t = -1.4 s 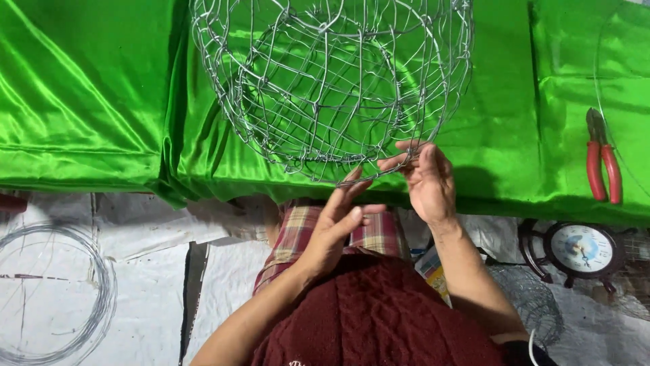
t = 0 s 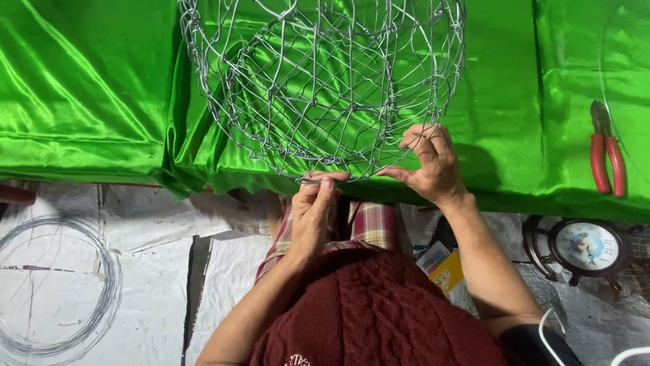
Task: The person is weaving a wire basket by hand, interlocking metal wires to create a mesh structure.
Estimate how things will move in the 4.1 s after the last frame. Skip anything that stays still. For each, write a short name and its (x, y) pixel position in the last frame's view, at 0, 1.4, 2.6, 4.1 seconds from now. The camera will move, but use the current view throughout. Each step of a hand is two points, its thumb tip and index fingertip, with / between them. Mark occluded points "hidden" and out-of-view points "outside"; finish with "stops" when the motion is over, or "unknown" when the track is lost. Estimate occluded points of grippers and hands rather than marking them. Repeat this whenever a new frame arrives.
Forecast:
woven wire basket: (323, 76) (323, 68) (322, 72) (317, 65)
left hand: (331, 182)/(347, 178) (330, 183)/(346, 178) (346, 184)/(343, 171) (350, 177)/(345, 178)
right hand: (381, 167)/(402, 145) (411, 147)/(418, 129) (367, 172)/(380, 145) (423, 130)/(423, 99)

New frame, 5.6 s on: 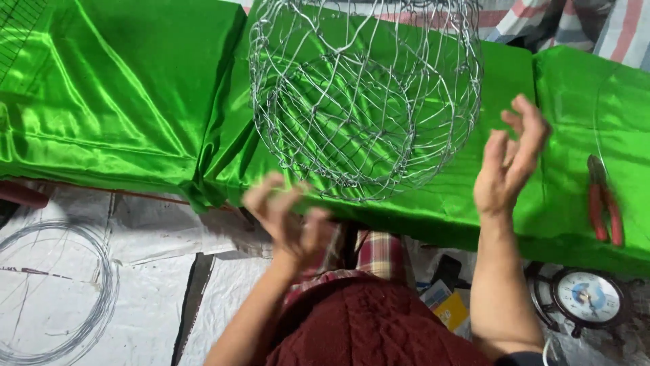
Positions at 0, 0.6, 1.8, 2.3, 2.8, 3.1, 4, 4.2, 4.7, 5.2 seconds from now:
woven wire basket: (364, 94) (387, 96) (388, 96) (385, 96) (388, 96) (384, 97) (390, 95) (390, 95) (388, 94) (408, 93)
left hand: (320, 204)/(307, 184) (246, 56)/(261, 25) (384, 198)/(384, 183) (379, 187)/(377, 181) (373, 189)/(380, 185) (365, 187)/(378, 185) (364, 184)/(371, 178) (357, 184)/(362, 172) (336, 176)/(320, 169) (314, 109)/(278, 70)
right hand: (497, 133)/(516, 100) (495, 158)/(510, 113) (432, 176)/(431, 170) (422, 172)/(437, 175) (408, 186)/(439, 173) (410, 175)/(438, 173) (398, 187)/(426, 165) (460, 174)/(482, 151) (475, 154)/(499, 130) (510, 147)/(493, 104)

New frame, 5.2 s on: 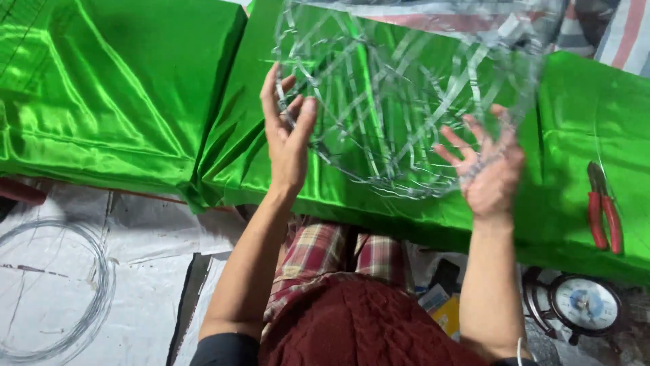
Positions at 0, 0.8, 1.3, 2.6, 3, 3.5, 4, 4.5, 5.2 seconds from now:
woven wire basket: (408, 94) (490, 109) (406, 101) (371, 98) (370, 102) (374, 104) (370, 98) (370, 104) (379, 97)
left hand: (313, 107)/(277, 67) (333, 228)/(313, 201) (259, 186)/(232, 165) (373, 202)/(368, 201) (347, 205)/(348, 198) (375, 218)/(367, 193) (379, 200)/(370, 201) (351, 195)/(350, 197) (360, 183)/(391, 176)
right hand: (510, 150)/(494, 106) (542, 220)/(543, 185) (476, 167)/(479, 150) (379, 198)/(406, 195) (378, 198)/(405, 194) (392, 196)/(400, 187) (386, 192)/(404, 203) (387, 190)/(404, 194) (385, 187)/(406, 192)

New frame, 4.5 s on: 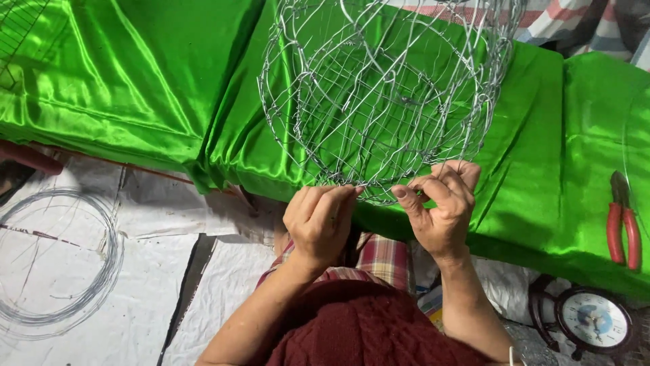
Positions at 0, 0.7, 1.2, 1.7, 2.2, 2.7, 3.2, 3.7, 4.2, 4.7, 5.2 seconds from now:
woven wire basket: (384, 94) (395, 87) (397, 84) (393, 83) (392, 83) (397, 88) (393, 92) (392, 87) (400, 94) (403, 90) (407, 90)
left hand: (354, 187)/(354, 189) (366, 175)/(397, 171) (368, 164)/(390, 163) (368, 186)/(376, 166) (374, 200)/(378, 161) (393, 184)/(411, 152) (398, 169)/(391, 172) (402, 174)/(395, 169) (298, 151)/(274, 119) (320, 158)/(280, 113) (320, 154)/(298, 133)
right hand: (392, 185)/(409, 191) (391, 182)/(412, 189) (394, 185)/(418, 198) (397, 191)/(422, 206) (401, 193)/(428, 204) (404, 187)/(421, 181) (405, 182)/(428, 188) (399, 186)/(427, 183) (422, 186)/(452, 165) (427, 184)/(447, 173) (401, 197)/(429, 172)

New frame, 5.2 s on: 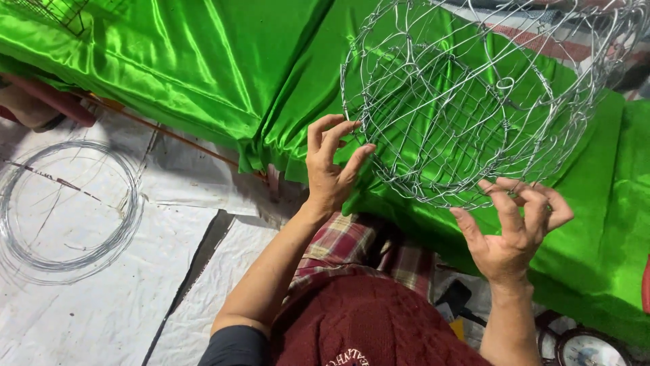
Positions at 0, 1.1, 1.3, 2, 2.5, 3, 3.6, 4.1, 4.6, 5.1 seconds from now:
left hand: (374, 149)/(357, 124) (396, 179)/(347, 116) (402, 188)/(349, 116) (377, 158)/(357, 124) (379, 157)/(353, 117) (379, 166)/(351, 134) (431, 196)/(431, 184) (416, 187)/(433, 178) (426, 190)/(424, 186) (413, 181)/(397, 149)
right hand: (448, 205)/(481, 185) (429, 189)/(448, 176) (419, 172)/(432, 164) (413, 164)/(410, 149) (418, 167)/(420, 155) (491, 186)/(510, 174) (465, 183)/(498, 168) (457, 178)/(499, 167) stops

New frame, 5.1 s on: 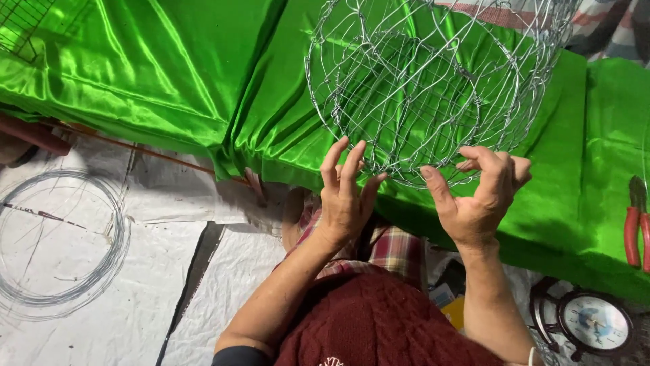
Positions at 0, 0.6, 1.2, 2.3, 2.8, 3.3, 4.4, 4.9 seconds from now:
woven wire basket: (432, 86) (431, 83) (416, 89) (441, 94) (437, 93) (431, 99) (434, 93) (425, 86)
left hand: (382, 171)/(360, 142) (387, 176)/(348, 143) (396, 192)/(341, 144) (314, 61)/(311, 31) (312, 54)/(303, 51) (366, 192)/(352, 176) (402, 173)/(392, 169) (405, 180)/(404, 161)
right hand: (420, 166)/(465, 147) (423, 162)/(457, 148) (499, 154)/(538, 130) (473, 198)/(512, 165) (442, 197)/(473, 185) (422, 195)/(442, 181) (423, 179)/(439, 182) (459, 179)/(472, 163)

